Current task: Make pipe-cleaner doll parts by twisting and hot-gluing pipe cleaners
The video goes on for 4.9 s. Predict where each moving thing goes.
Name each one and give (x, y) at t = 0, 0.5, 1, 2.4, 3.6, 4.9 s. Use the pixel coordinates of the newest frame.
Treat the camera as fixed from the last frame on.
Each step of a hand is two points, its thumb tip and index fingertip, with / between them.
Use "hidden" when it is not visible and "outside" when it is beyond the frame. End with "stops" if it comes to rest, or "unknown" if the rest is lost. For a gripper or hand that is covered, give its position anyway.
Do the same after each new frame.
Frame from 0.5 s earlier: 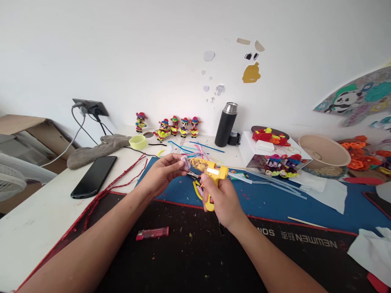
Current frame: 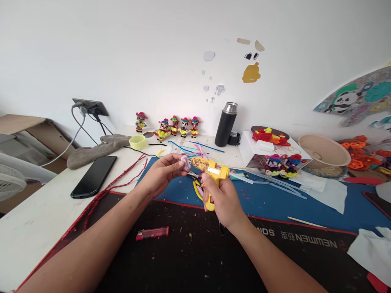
pale pink pipe-cleaner piece: (185, 163) (185, 162) (183, 161) stops
left hand: (186, 162)/(184, 161) (185, 161)/(184, 160) (184, 160)/(184, 160) (184, 161)/(184, 160) (181, 157)/(179, 155) (182, 158)/(180, 157)

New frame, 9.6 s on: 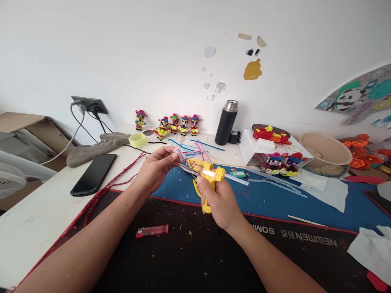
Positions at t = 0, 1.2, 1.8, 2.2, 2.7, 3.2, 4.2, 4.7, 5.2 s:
yellow hot glue gun: (207, 177) (183, 198) (173, 211) stops
pale pink pipe-cleaner piece: (179, 154) (179, 154) (180, 155) (180, 155) (181, 156) (183, 158) (184, 160) (189, 166) (189, 167)
pink pipe-cleaner roll: hidden hidden hidden (201, 189) (201, 189) (201, 189) (202, 186) (196, 177) (193, 182)
pale pink pipe-cleaner roll: hidden hidden hidden hidden hidden hidden (199, 190) (196, 194) (193, 199)
left hand: (180, 154)/(178, 153) (178, 153)/(177, 152) (180, 155)/(178, 154) (180, 155)/(179, 155) (181, 156)/(180, 157) (183, 158)/(182, 159) (184, 159)/(183, 160) (189, 165)/(188, 164) (188, 166)/(189, 164)
right hand: (196, 175)/(203, 194) (180, 205)/(189, 199) (178, 212)/(184, 202) (203, 183)/(204, 187) (204, 186)/(209, 191) (205, 187)/(208, 191) (206, 187)/(207, 190) (199, 182)/(198, 183) (194, 184)/(194, 185)

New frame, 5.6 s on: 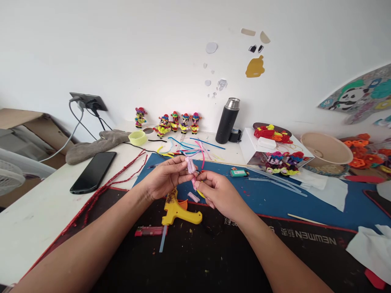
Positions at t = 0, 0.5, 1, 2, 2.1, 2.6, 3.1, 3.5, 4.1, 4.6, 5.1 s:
pale pink pipe-cleaner piece: (190, 165) (189, 164) (188, 163) (194, 169) (195, 169) (196, 170) (197, 172) (197, 173) (196, 178) (201, 173) (197, 171)
pink pipe-cleaner roll: (194, 181) (195, 179) (195, 177) (199, 171) (199, 171) (199, 171) (199, 172) (199, 173) (198, 178) (203, 173) (199, 170)
left hand: (189, 165)/(189, 162) (188, 163)/(188, 161) (188, 162)/(187, 159) (198, 168)/(195, 167) (198, 168)/(196, 168) (198, 171)/(197, 170) (200, 173)/(197, 171) (199, 173)/(197, 171) (198, 177)/(198, 177) (199, 178)/(205, 174) (198, 172)/(200, 168)
right hand: (194, 182)/(195, 184) (193, 184)/(196, 183) (195, 180)/(196, 183) (200, 173)/(200, 177) (200, 173)/(200, 178) (200, 173)/(201, 180) (199, 174)/(203, 183) (197, 176)/(202, 185) (192, 180)/(200, 186) (195, 175)/(201, 184) (200, 167)/(202, 178)

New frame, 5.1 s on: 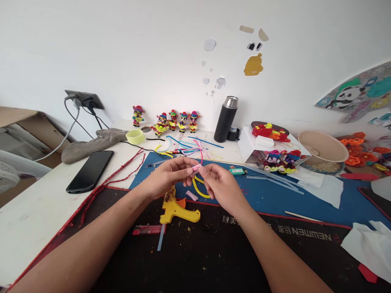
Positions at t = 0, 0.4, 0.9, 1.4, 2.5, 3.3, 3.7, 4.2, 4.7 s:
pink pipe-cleaner roll: (197, 168) (199, 175) stops
left hand: (196, 171)/(198, 167) (200, 175)/(196, 172) (201, 178)/(196, 173) (202, 175)/(197, 173) (202, 175)/(196, 175) (201, 174)/(196, 174) (197, 167)/(196, 172) (199, 175)/(197, 174) (199, 175)/(197, 174)

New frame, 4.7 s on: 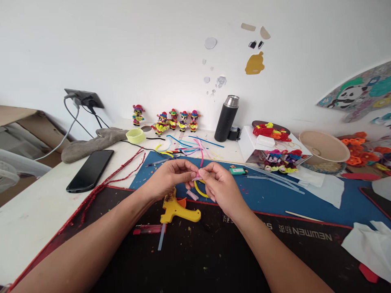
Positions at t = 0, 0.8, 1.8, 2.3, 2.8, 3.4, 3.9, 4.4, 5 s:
pale pink pipe-cleaner piece: (197, 176) (199, 172) (194, 167) (193, 164) (189, 159) (191, 163) (191, 164) (193, 168) (194, 173)
pink pipe-cleaner roll: (198, 176) (199, 173) (196, 167) (195, 164) (190, 159) (193, 164) (193, 165) (196, 170) (196, 173)
left hand: (200, 175)/(198, 174) (201, 176)/(197, 170) (201, 173)/(197, 164) (200, 171)/(195, 162) (195, 164)/(191, 156) (196, 167)/(194, 159) (198, 170)/(191, 164) (197, 169)/(197, 163) (197, 171)/(195, 167)
right hand: (199, 167)/(204, 176) (201, 165)/(203, 175) (199, 168)/(201, 175) (206, 164)/(208, 172) (211, 160)/(220, 178) (201, 170)/(205, 168) (197, 169)/(197, 169) (195, 173)/(197, 175) (194, 173)/(196, 177)

